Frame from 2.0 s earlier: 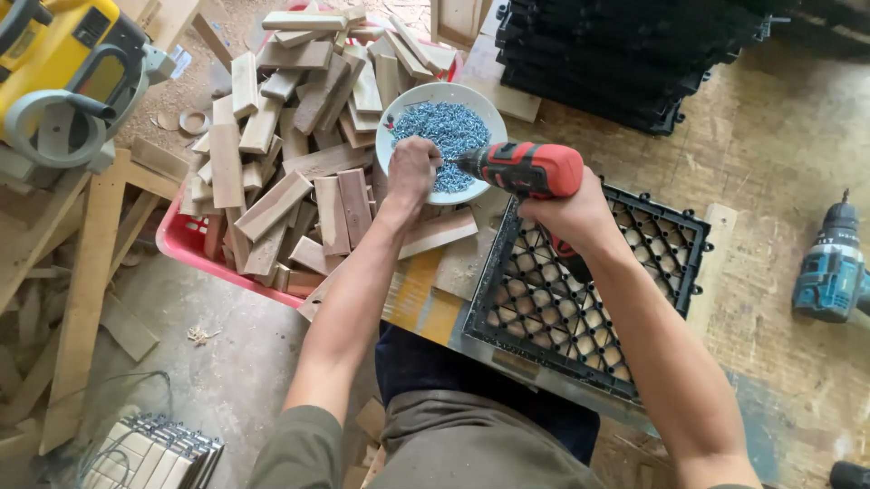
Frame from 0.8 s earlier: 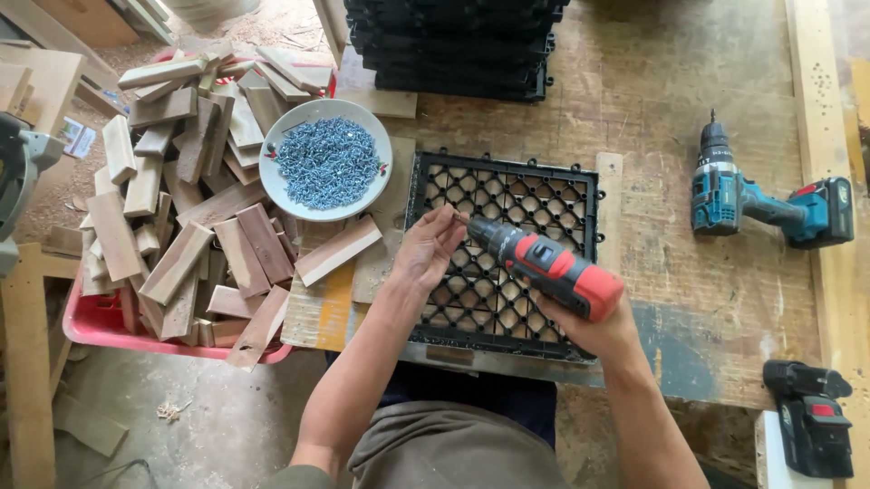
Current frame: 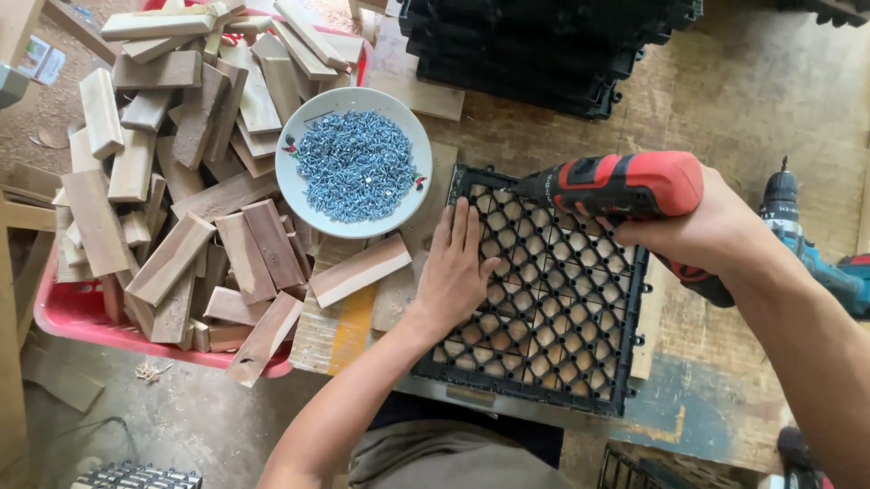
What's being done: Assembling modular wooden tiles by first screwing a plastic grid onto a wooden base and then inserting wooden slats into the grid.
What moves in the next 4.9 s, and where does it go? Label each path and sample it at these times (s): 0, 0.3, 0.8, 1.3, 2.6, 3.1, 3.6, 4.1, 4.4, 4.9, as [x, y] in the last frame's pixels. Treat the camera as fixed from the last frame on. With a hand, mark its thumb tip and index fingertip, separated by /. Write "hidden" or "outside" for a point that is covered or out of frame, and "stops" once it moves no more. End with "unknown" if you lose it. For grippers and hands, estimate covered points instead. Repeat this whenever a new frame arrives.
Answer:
red and black cordless drill: [623, 187] [634, 175] [604, 163] [584, 168] [485, 256] [517, 313] [543, 311] [624, 314] [724, 241] [673, 189]
small metal screw: hidden hidden hidden hidden hidden [413, 216] [436, 213] [503, 225] [570, 204] hidden
left hand: [501, 259]/[475, 209] [497, 257]/[475, 213] [496, 258]/[472, 214] [491, 259]/[493, 224] [342, 164]/[347, 159] [404, 197]/[415, 204] [428, 200]/[433, 208] [502, 216]/[509, 227] [547, 259]/[517, 181] [549, 268]/[520, 179]
right hand: [627, 234]/[619, 213] [645, 220]/[656, 205] [620, 201]/[619, 189] [607, 201]/[610, 176] [465, 300]/[464, 279] [471, 348]/[488, 337] [502, 341]/[516, 333] [573, 348]/[588, 328] [699, 288]/[703, 275] [684, 234]/[697, 221]

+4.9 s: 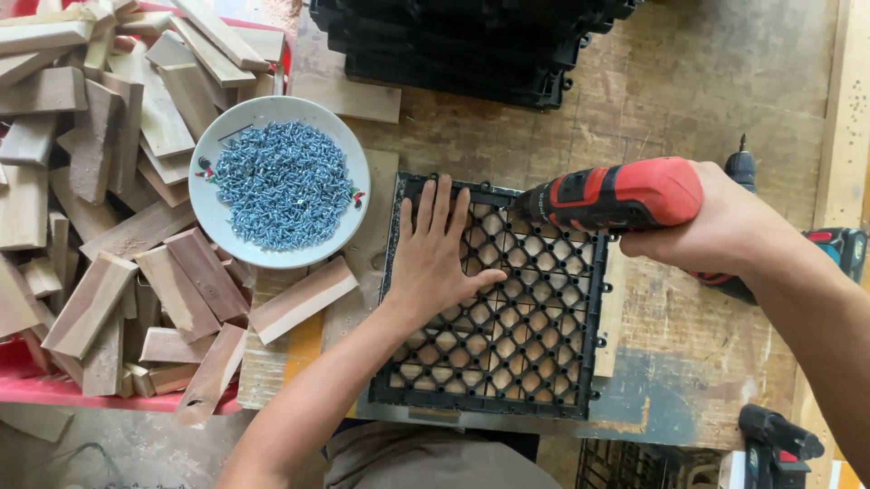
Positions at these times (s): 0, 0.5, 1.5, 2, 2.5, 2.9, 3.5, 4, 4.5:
red and black cordless drill: [620, 197] [578, 172] [558, 296] [578, 341] [577, 379] [576, 368] [604, 370] [614, 280] [564, 259]
small metal screw: hidden hidden hidden hidden [450, 306] [455, 290] [476, 296] hidden hidden
left hand: [504, 276]/[465, 187] [505, 278]/[464, 185] [283, 195]/[291, 196] [297, 199]/[294, 197] [439, 292]/[447, 285] [447, 277]/[457, 286] [475, 280]/[478, 298] [486, 317]/[460, 240] [486, 318]/[461, 242]
right hand: [634, 245]/[646, 232] [593, 212]/[595, 192] [518, 339]/[549, 311] [534, 378]/[562, 359] [550, 416]/[565, 387] [549, 411]/[564, 388] [569, 403]/[583, 390] [625, 331]/[637, 312] [593, 302]/[581, 275]

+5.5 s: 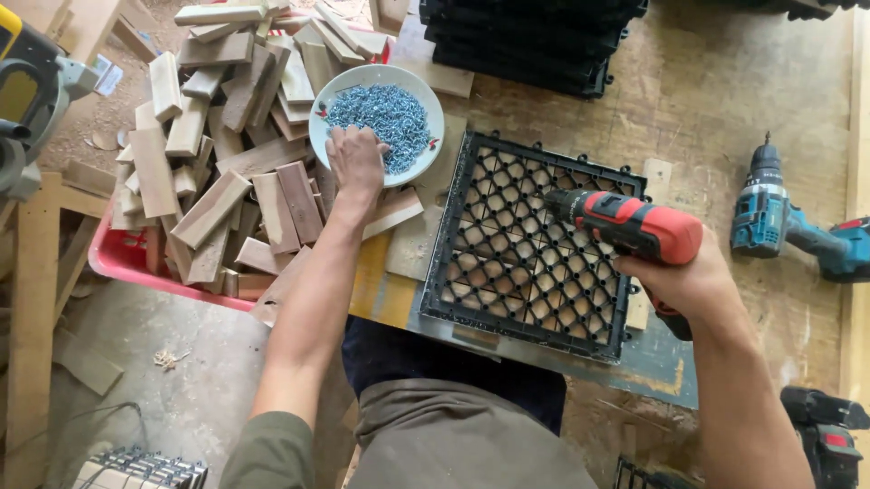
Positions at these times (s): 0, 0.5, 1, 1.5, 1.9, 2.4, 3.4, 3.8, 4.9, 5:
red and black cordless drill: [631, 225] [621, 262] [580, 274] [574, 284] [577, 301] [594, 275] [547, 187] [550, 202] [567, 273] [562, 273]
small metal screw: hidden hidden [471, 222] [467, 227] [470, 237] [488, 226] hidden hidden hidden hidden
left hand: [390, 149]/[374, 150] [462, 202]/[464, 193] [467, 212]/[468, 223] [464, 211]/[464, 228] [466, 222]/[467, 240] [484, 220]/[496, 225] [470, 231]/[462, 190] [426, 181]/[425, 157] [455, 192]/[459, 212] [449, 198]/[457, 216]
right hand: [622, 265]/[631, 241] [602, 300]/[610, 277] [564, 308]/[572, 295] [557, 311]/[558, 294] [559, 318]/[561, 302] [590, 306]/[586, 269] [566, 215]/[570, 203] [581, 221]/[562, 202] [554, 316]/[564, 302] [550, 309]/[559, 291]

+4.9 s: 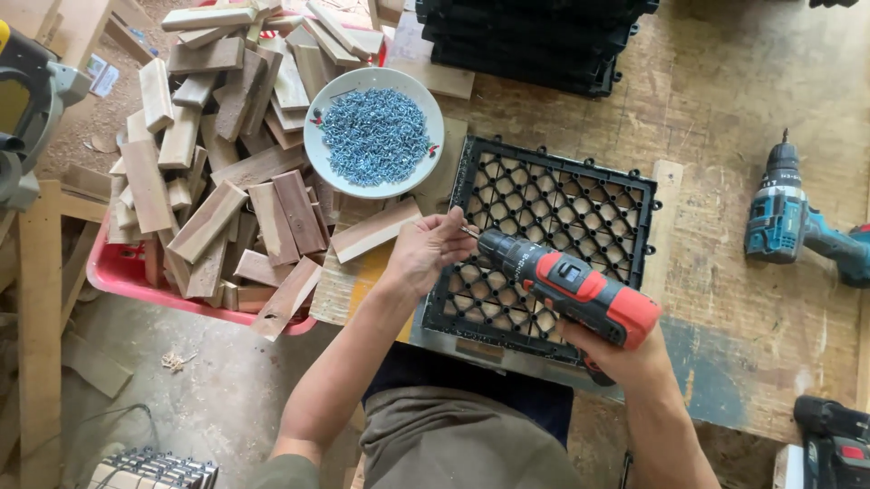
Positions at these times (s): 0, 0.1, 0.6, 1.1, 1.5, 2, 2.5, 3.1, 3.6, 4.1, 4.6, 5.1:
red and black cordless drill: [578, 288] [572, 289] [556, 292] [582, 225] [558, 189] [529, 180] [572, 188] [642, 281] [612, 292] [586, 301] [592, 305] [665, 310]
small metal screw: [464, 228] [460, 228] [460, 231] [468, 211] hidden hidden hidden hidden hidden hidden hidden hidden
small metal screw: hidden hidden hidden hidden hidden hidden hidden hidden hidden [470, 236] [483, 235] [526, 258]
left hand: [460, 205]/[464, 224] [454, 209]/[462, 227] [454, 211]/[459, 231] [457, 232]/[452, 231] [466, 248]/[455, 246] [461, 254]/[452, 245] [465, 248]/[449, 256] [378, 152]/[374, 155] [423, 182]/[428, 192] [462, 217]/[468, 233] [482, 221]/[484, 241] [463, 259]/[454, 244]
right hand: [564, 333]/[575, 318] [560, 325]/[569, 307] [551, 324]/[552, 298] [585, 269]/[584, 250] [580, 225]/[580, 211] [524, 228]/[549, 193] [583, 231]/[577, 210] [611, 317]/[626, 296] [566, 324]/[585, 307] [569, 343]/[581, 332] [581, 330]/[583, 311] [656, 352]/[665, 332]

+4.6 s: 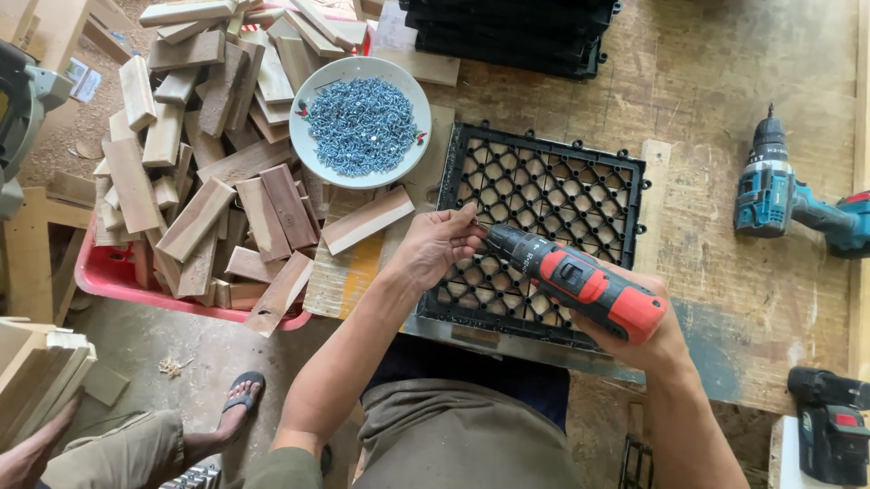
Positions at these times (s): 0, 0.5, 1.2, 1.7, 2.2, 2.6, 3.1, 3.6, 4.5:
red and black cordless drill: [585, 285] [657, 289] [607, 291] [586, 300] [620, 280] [601, 275] [555, 293] [558, 291] [558, 249]
small metal screw: [474, 221] [518, 243] hidden hidden hidden hidden hidden hidden hidden
small metal screw: hidden hidden hidden hidden hidden hidden [437, 230] [439, 239] [445, 250]
left hand: [472, 207]/[475, 227] [455, 246]/[446, 232] [445, 259]/[435, 263] [447, 259]/[436, 265] [361, 153]/[362, 163] [377, 154]/[370, 157] [429, 224]/[439, 225] [431, 233]/[440, 237] [446, 273]/[432, 250]
right hand: [574, 311]/[576, 291] [649, 330]/[657, 310] [633, 318]/[605, 295] [608, 304]/[575, 278] [613, 320]/[620, 304] [583, 317]/[599, 307] [534, 317]/[546, 309] [541, 316]/[545, 303] [574, 286]/[590, 278]

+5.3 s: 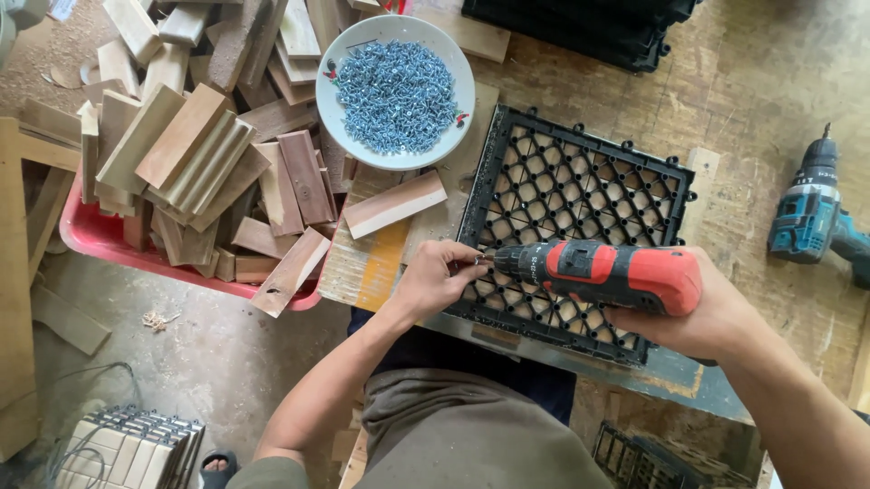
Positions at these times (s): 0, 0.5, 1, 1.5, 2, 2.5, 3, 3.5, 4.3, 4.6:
red and black cordless drill: [605, 273] [607, 279] [578, 264] [556, 244] [532, 246] [559, 251] [683, 306] [692, 321] [648, 422] [657, 412]
left hand: [486, 270]/[490, 262] [486, 265]/[493, 257] [486, 259]/[489, 248] [477, 274]/[480, 230] [471, 275]/[465, 242] [463, 269]/[462, 239] [381, 124]/[392, 125] [433, 123]/[426, 126] [550, 289]/[554, 301] [541, 284]/[544, 301]
right hand: [613, 316]/[627, 308] [618, 319]/[627, 312] [596, 301]/[607, 291] [590, 278]/[579, 260] [575, 277]/[557, 262] [605, 291]/[579, 262] [661, 344]/[673, 322] [669, 354]/[679, 341] [623, 439]/[625, 412] [624, 425]/[627, 390]

